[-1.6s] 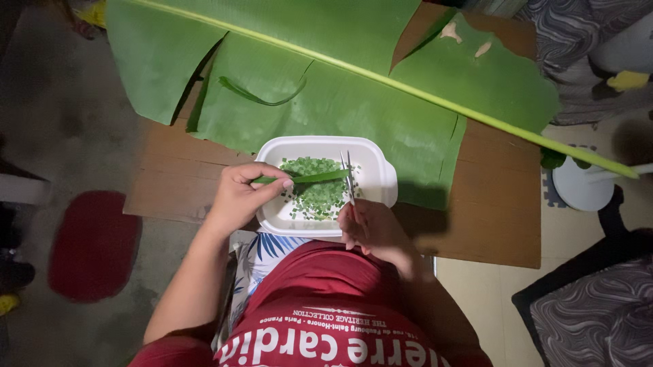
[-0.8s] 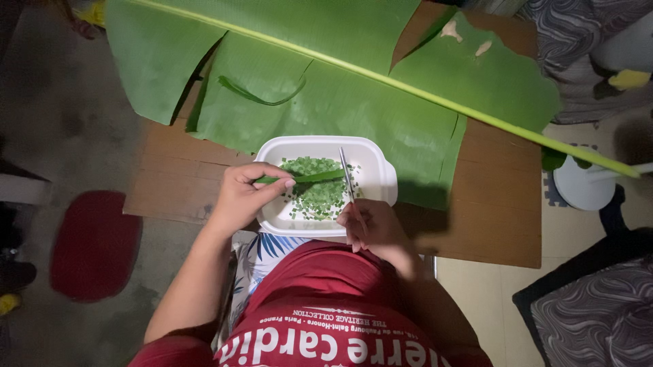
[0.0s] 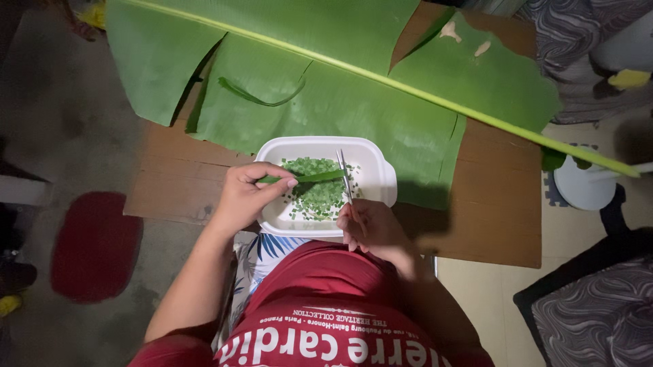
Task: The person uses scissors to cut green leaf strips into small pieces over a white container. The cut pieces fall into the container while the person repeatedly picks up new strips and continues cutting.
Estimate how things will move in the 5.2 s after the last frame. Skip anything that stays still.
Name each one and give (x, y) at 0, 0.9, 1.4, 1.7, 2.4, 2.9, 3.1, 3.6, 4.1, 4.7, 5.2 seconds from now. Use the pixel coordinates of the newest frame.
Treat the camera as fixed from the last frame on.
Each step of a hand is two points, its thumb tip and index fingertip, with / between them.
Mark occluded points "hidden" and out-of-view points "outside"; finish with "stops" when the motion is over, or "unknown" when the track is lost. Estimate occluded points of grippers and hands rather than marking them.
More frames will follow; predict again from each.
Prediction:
left hand: (288, 183)/(291, 178) (290, 181)/(292, 176) (292, 182)/(294, 175) (295, 182)/(296, 176) (293, 177)/(293, 173) (295, 179)/(297, 173) (297, 179)/(299, 174) (296, 179)/(298, 174) (300, 183)/(302, 178) stops

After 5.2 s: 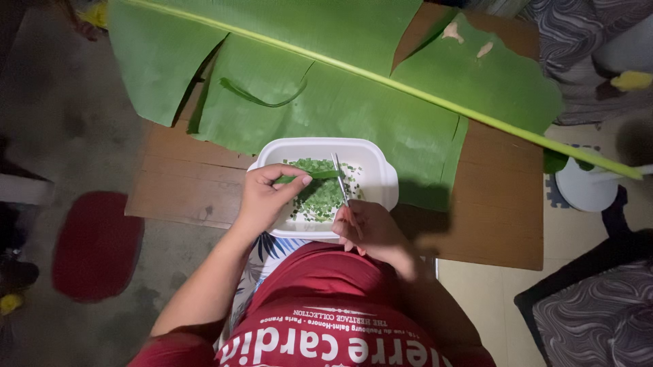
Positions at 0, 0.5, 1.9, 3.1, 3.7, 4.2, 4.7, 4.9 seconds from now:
green banana leaf strip bunch: (310, 175) (310, 176) (311, 177) (310, 179) (312, 210) (309, 208) (300, 175) (298, 167)
left hand: (305, 181)/(306, 177) (308, 183)/(309, 178) (311, 182)/(312, 178) (313, 184)/(315, 179) (324, 219)/(323, 219) (304, 211)/(304, 213) (291, 180)/(293, 178) (291, 174)/(291, 172)
right hand: (335, 224)/(337, 228) (335, 220)/(340, 230) (333, 225)/(339, 233) (331, 226)/(339, 233) (335, 222)/(336, 227) (338, 220)/(340, 228) (342, 236)/(339, 225) (341, 238)/(330, 212)

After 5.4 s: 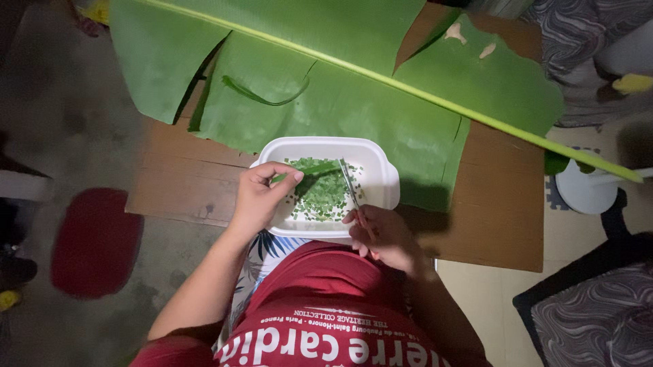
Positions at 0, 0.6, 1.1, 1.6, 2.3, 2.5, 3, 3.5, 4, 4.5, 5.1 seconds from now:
green banana leaf strip bunch: (305, 171) (304, 172) (313, 179) stops
left hand: (300, 176)/(299, 173) (292, 177)/(295, 174) (304, 184)/(305, 181) (302, 184)/(303, 181) (305, 185)/(306, 181) (308, 186)/(309, 181) stops
right hand: (350, 231)/(346, 225) (353, 239)/(345, 223) (345, 221)/(341, 222) (346, 222)/(344, 223) (343, 230)/(343, 227) (341, 223)/(344, 227) (343, 224)/(346, 230) (340, 222)/(343, 228) (343, 223)/(345, 228) (337, 224)/(342, 231) (339, 227)/(343, 233)

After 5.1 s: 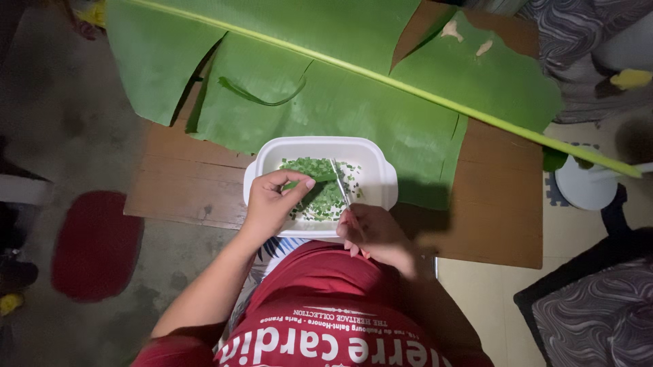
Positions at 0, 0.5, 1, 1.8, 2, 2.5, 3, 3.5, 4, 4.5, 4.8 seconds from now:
green banana leaf strip bunch: (313, 179) (315, 180) (314, 180) (314, 184) (312, 211) (313, 202) (304, 177) (310, 179) stops
left hand: (310, 184)/(311, 182) (313, 185)/(315, 183) (313, 184)/(314, 181) (316, 189)/(318, 187) (322, 216)/(324, 215) (305, 204)/(308, 204) (297, 182)/(299, 182) (305, 185)/(305, 184) stops

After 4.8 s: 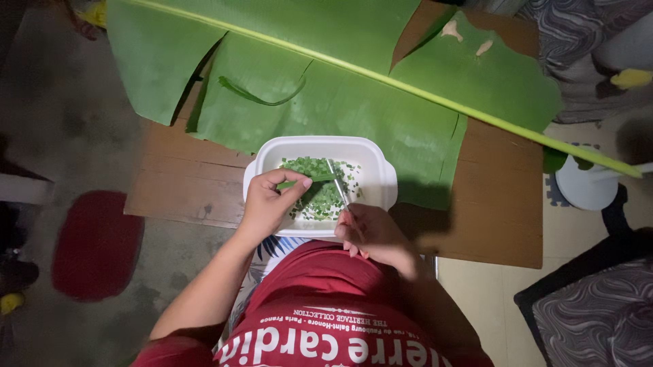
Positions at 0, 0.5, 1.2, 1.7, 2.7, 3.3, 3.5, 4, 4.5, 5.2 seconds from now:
green banana leaf strip bunch: (311, 179) (315, 180) (313, 181) (312, 192) (320, 206) (316, 174) stops
left hand: (307, 184)/(308, 183) (312, 187)/(312, 185) (314, 185)/(315, 184) (316, 196)/(320, 194) (302, 206)/(304, 207) (294, 180)/(295, 180) (299, 184)/(300, 185) stops
right hand: (336, 228)/(341, 233) (334, 225)/(342, 231) (333, 230)/(340, 234) (334, 224)/(334, 226) (341, 215)/(342, 223) (336, 223)/(340, 228) (337, 217)/(340, 226) (341, 221)/(344, 227) (337, 221)/(341, 228) (335, 228)/(339, 232)

